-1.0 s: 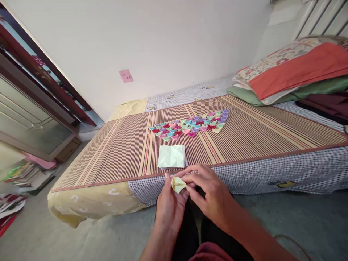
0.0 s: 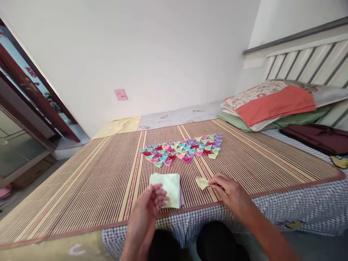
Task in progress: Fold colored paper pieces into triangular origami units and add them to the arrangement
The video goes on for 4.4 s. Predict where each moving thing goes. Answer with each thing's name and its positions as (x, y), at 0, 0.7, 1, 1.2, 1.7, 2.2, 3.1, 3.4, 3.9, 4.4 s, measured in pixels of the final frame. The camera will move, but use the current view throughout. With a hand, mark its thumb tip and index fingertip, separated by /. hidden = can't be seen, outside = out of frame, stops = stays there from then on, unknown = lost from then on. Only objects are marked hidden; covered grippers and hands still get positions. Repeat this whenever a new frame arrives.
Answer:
pale yellow folded origami unit: (202, 183) (178, 164) (179, 163) (178, 163) (178, 164) (179, 164) (175, 161) (175, 161) (175, 161) hidden
light green creased paper sheet: (166, 190) (166, 190) (166, 190) (166, 190) (166, 190) (166, 190) (166, 190) (166, 190) (165, 176) (163, 162)
left hand: (154, 185)/(162, 186) (136, 162)/(139, 159) (138, 161)/(141, 159) (140, 161)/(142, 159) (139, 162)/(142, 159) (138, 163)/(141, 159) (123, 166)/(126, 163) (119, 167)/(122, 164) (127, 163)/(131, 162) (155, 161)/(154, 164)
right hand: (213, 182)/(209, 187) (184, 161)/(182, 164) (184, 159)/(182, 161) (182, 158)/(180, 159) (179, 159)/(179, 162) (179, 159)/(179, 162) (175, 174)/(174, 173) (170, 214)/(163, 199) (174, 171)/(174, 178) (173, 160)/(173, 161)

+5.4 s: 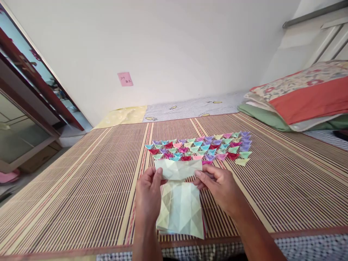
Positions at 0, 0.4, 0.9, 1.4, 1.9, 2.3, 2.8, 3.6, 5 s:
light green creased paper sheet: (178, 170) (183, 156) (176, 163) (176, 166) (173, 170) (176, 170) (184, 165) (178, 171) (170, 167)
left hand: (164, 166)/(166, 173) (162, 166)/(158, 161) (175, 167)/(171, 158) (180, 169)/(173, 159) (186, 167)/(181, 167) (190, 168)/(181, 162) (173, 165)/(175, 162) (170, 164)/(164, 155) (173, 168)/(169, 170)
right hand: (195, 170)/(197, 178) (197, 165)/(201, 169) (191, 170)/(195, 175) (199, 165)/(200, 173) (197, 168)/(200, 175) (195, 165)/(195, 169) (202, 162)/(201, 167) (195, 166)/(195, 170) (192, 177)/(180, 174)

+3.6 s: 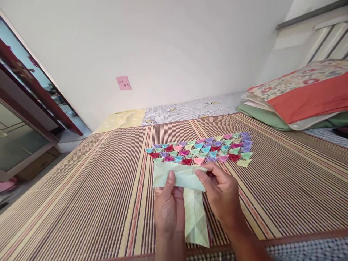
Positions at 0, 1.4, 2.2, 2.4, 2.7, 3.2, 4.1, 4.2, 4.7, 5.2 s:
light green creased paper sheet: (179, 176) (171, 173) (179, 165) (179, 166) (177, 167) (176, 168) (164, 169) (164, 169) (167, 169) (186, 172)
left hand: (171, 169)/(165, 159) (174, 173)/(171, 175) (186, 173)/(184, 171) (188, 173)/(185, 172) (187, 173)/(182, 171) (186, 172)/(184, 178) (175, 172)/(170, 174) (174, 172)/(169, 174) (176, 174)/(173, 176) (186, 177)/(185, 180)
right hand: (197, 170)/(197, 175) (195, 182)/(182, 179) (198, 169)/(200, 178) (197, 170)/(199, 179) (195, 170)/(198, 177) (189, 174)/(194, 171) (204, 168)/(205, 183) (200, 170)/(201, 182) (187, 180)/(192, 191) (190, 175)/(196, 184)

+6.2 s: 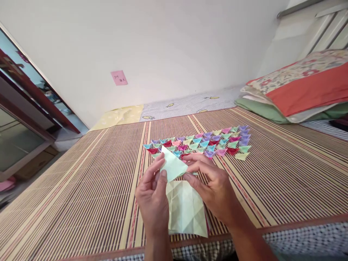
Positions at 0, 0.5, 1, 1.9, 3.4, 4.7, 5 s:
light green creased paper sheet: (173, 166) (176, 166) (179, 166) (178, 167) (172, 168) (188, 179) (198, 188)
left hand: (167, 169)/(162, 160) (176, 168)/(177, 164) (182, 167)/(183, 162) (183, 168)/(178, 161) (177, 167)/(174, 166) (190, 182)/(194, 172) (192, 178)/(187, 160)
right hand: (185, 173)/(184, 177) (187, 173)/(189, 180) (192, 168)/(195, 178) (200, 161)/(204, 160) (179, 185)/(186, 195) (203, 179)/(197, 179) (202, 176)/(201, 184)

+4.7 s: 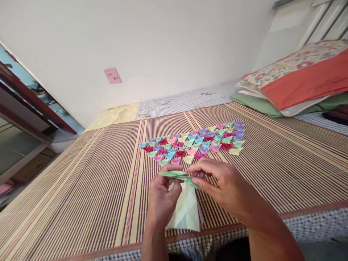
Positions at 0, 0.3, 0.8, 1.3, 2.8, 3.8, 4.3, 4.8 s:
light green creased paper sheet: (179, 176) (189, 185) (179, 173) (177, 173) (178, 171) (171, 181) (170, 184) (173, 184)
left hand: (181, 179)/(185, 169) (183, 175)/(179, 157) (183, 170)/(180, 159) (176, 175)/(175, 162) (175, 170)/(170, 158) (166, 171)/(171, 171) (165, 167)/(172, 173) (163, 165)/(173, 177)
right hand: (194, 176)/(187, 176) (193, 173)/(191, 181) (187, 162)/(180, 166) (192, 162)/(181, 166) (179, 164)/(183, 173) (181, 176)/(173, 175) (177, 185)/(172, 181) (176, 175)/(176, 181)

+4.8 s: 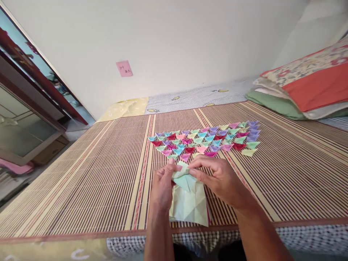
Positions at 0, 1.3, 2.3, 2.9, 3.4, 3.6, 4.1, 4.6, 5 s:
light green creased paper sheet: (184, 178) (195, 187) (193, 178) (196, 180) (197, 176) (197, 174) (192, 177) (191, 176) (193, 179)
left hand: (176, 158)/(185, 171) (198, 180)/(192, 189) (195, 173)/(186, 181) (196, 172)/(185, 180) (190, 167)/(185, 162) (184, 166)/(184, 159) (199, 173)/(190, 177) (193, 169)/(190, 176) (200, 174)/(195, 178)
right hand: (189, 169)/(188, 175) (191, 171)/(200, 179) (194, 165)/(198, 174) (195, 164)/(202, 172) (198, 160)/(206, 163) (199, 159)/(207, 162) (194, 162)/(200, 164) (195, 164)/(198, 167) (195, 166)/(196, 164)

